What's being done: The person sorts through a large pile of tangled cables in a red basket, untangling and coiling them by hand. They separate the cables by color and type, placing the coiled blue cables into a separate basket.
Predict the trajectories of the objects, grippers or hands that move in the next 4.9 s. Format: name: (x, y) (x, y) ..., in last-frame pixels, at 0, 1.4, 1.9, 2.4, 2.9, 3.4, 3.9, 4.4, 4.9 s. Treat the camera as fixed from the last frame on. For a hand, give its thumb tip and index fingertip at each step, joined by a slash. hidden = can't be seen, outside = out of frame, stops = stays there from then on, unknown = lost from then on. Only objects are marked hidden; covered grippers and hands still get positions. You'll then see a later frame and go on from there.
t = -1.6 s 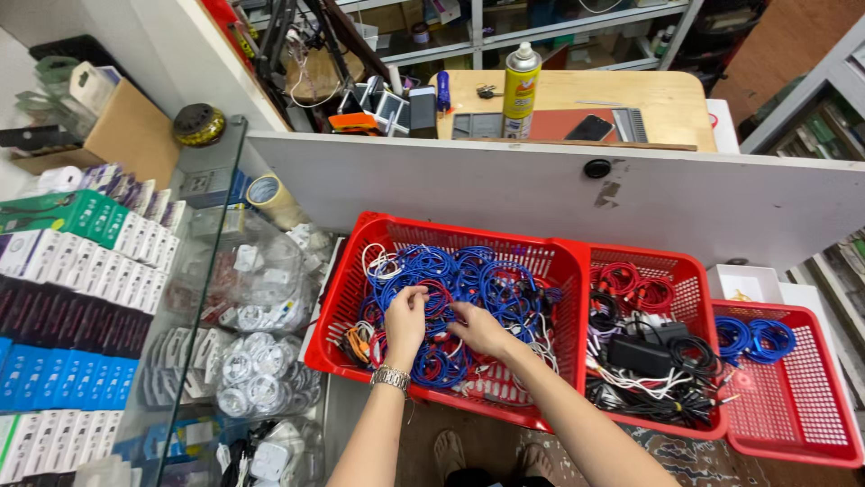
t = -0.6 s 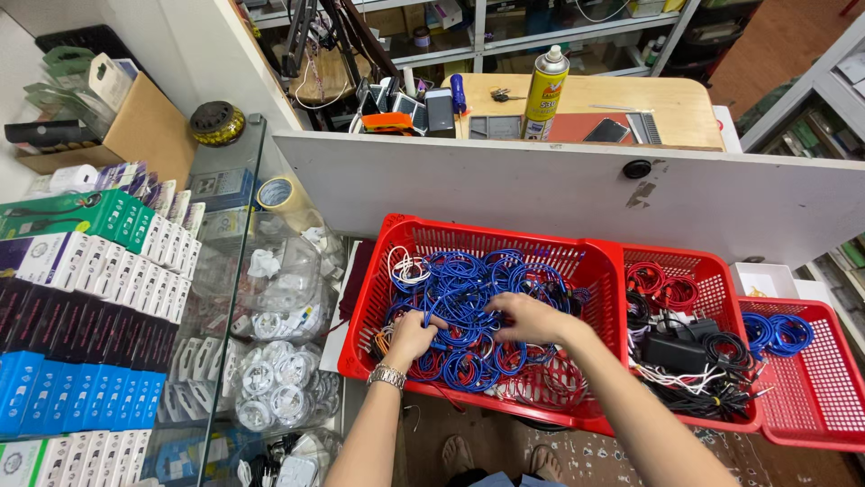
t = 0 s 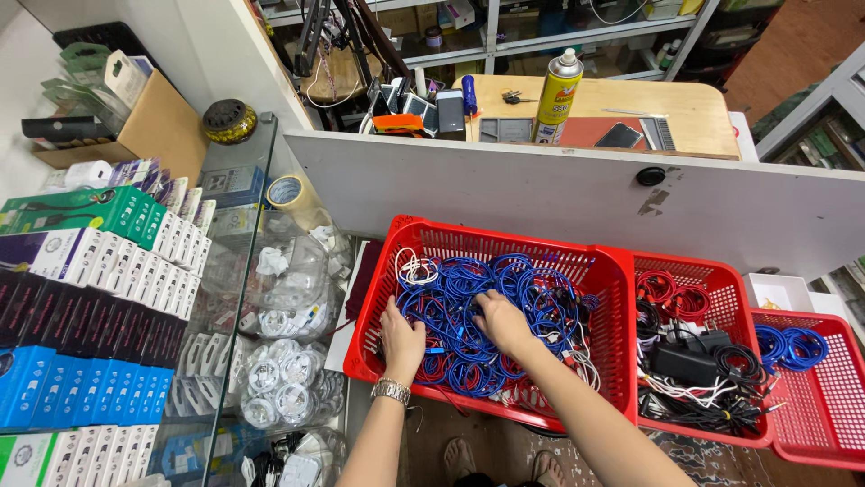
black USB cable: hidden hidden hidden hidden hidden hidden (453, 298) (500, 280) (528, 280)
tangled bunch of blue cables: (480, 306) (506, 313) (506, 313) (492, 308) (477, 307) (511, 302) (525, 330) stops
left hand: (416, 318)/(388, 293) (666, 352)/(666, 350) (675, 351)/(674, 343) (432, 315)/(421, 295) (439, 309)/(430, 306) (415, 305)/(395, 283) (422, 281)/(427, 268) (444, 266)/(442, 266) (486, 290)/(493, 283)
right hand: (476, 316)/(479, 302) (771, 380)/(763, 368) (772, 353)/(760, 336) (490, 353)/(484, 322) (508, 296)/(503, 290) (543, 250)/(553, 243) (477, 325)/(467, 296) (506, 259)/(502, 272) (575, 237)/(559, 244)

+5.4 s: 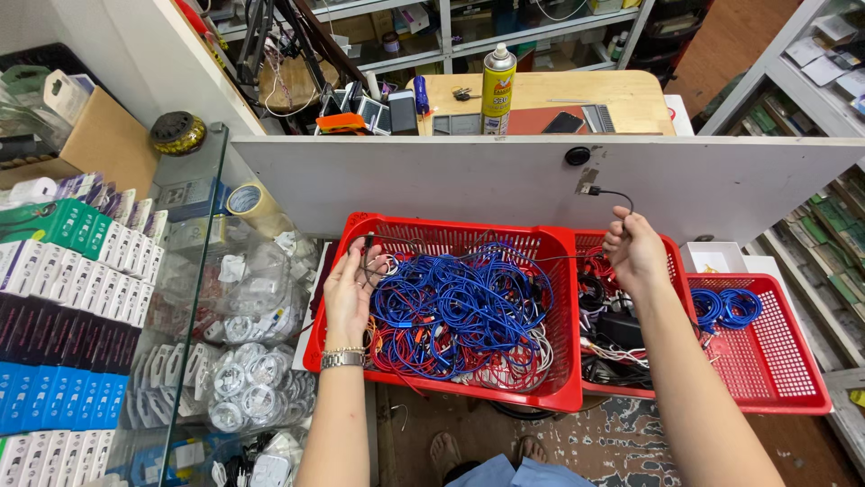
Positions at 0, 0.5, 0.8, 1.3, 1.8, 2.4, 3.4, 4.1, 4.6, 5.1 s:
black USB cable: (497, 260) (497, 249) (535, 221) (470, 237) (508, 247) (460, 274) (451, 286) (418, 275) (470, 282) (531, 231)
left hand: (353, 252)/(362, 242) (275, 279)/(279, 267) (420, 252)/(400, 215) (360, 224)/(373, 227) (320, 243)/(331, 244) (432, 222)/(452, 228) (436, 270)/(440, 285) (378, 225)/(393, 228) (460, 280)/(451, 282) (371, 261)/(372, 266)
right hand: (629, 214)/(615, 210) (717, 210)/(706, 206) (565, 231)/(550, 238) (579, 255)/(563, 268) (680, 249)/(684, 266) (467, 267)/(458, 263) (471, 286)/(466, 289) (451, 313)/(449, 325) (479, 279)/(479, 301) (630, 203)/(625, 214)

